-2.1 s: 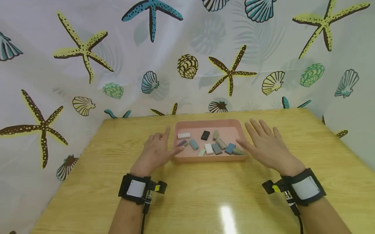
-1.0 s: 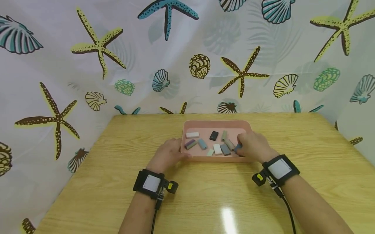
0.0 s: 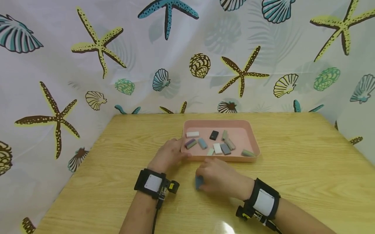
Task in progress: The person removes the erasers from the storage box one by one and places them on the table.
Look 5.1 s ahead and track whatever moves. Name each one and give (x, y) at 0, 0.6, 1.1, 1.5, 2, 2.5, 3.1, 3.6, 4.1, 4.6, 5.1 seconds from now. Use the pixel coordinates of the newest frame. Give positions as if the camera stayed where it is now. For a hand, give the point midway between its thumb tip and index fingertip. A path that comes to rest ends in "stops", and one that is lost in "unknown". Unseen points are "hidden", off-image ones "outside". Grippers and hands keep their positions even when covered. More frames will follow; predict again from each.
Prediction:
beige eraser: (230, 144) (230, 144) (230, 144) (229, 144) (229, 143) (228, 143) (215, 176) (215, 184) stops
blue and green striped eraser: (248, 153) (248, 153) (248, 153) (248, 153) (248, 153) (248, 153) (248, 153) (248, 153) (246, 153) (245, 153) (242, 149)
right hand: (200, 179) (211, 163) (234, 146) (228, 141) (228, 140) (227, 141) (217, 172) (217, 182) (228, 152) (240, 151) (239, 144)

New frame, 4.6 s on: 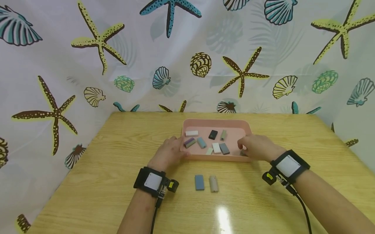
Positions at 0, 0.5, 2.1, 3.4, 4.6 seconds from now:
blue and green striped eraser: (244, 153) (241, 148) (228, 184) stops
dark gray eraser: (224, 148) (224, 148) (224, 148) (225, 148) (239, 178)

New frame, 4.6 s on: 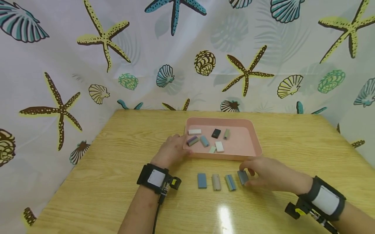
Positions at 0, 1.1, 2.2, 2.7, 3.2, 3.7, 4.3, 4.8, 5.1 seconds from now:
white eraser: (219, 147) (219, 147) (221, 146) (231, 142) (242, 163) (253, 178) stops
right hand: (241, 175) (229, 151) (222, 144) (232, 143) (242, 160) (252, 176) (247, 173) (218, 147) (211, 147)

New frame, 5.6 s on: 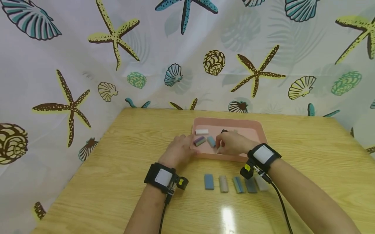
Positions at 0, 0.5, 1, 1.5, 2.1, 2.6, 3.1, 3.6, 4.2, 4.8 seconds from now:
pale green eraser: (218, 150) (231, 143) (247, 161) (271, 177) (270, 180) stops
olive green eraser: (236, 131) (236, 131) (236, 131) (236, 131) (236, 131) (236, 131) (233, 136) (234, 134) (227, 138) (212, 176)
right hand: (217, 148) (228, 143) (244, 160) (264, 171) (262, 175) (243, 145) (233, 134) (231, 134) (225, 139) (210, 175)

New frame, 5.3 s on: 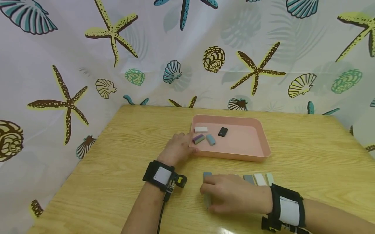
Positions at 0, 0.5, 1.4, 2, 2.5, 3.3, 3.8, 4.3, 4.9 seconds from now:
light blue eraser: (210, 140) (210, 140) (210, 140) (209, 139) (213, 136) (216, 162) (223, 199) (223, 205) (223, 204)
right hand: (205, 198) (205, 197) (212, 142) (210, 140) (213, 138) (217, 162) (222, 195) (221, 199) (223, 140)

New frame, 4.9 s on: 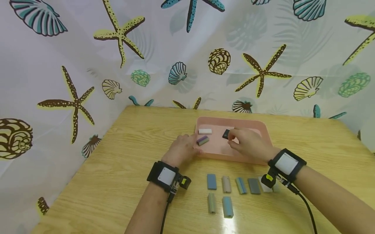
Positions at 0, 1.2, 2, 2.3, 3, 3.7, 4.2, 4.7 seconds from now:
black eraser: (226, 134) (227, 135) (233, 153) (238, 170) (242, 200) (245, 207) stops
right hand: (228, 141) (227, 134) (235, 152) (239, 169) (243, 198) (241, 197) (228, 148) (214, 139)

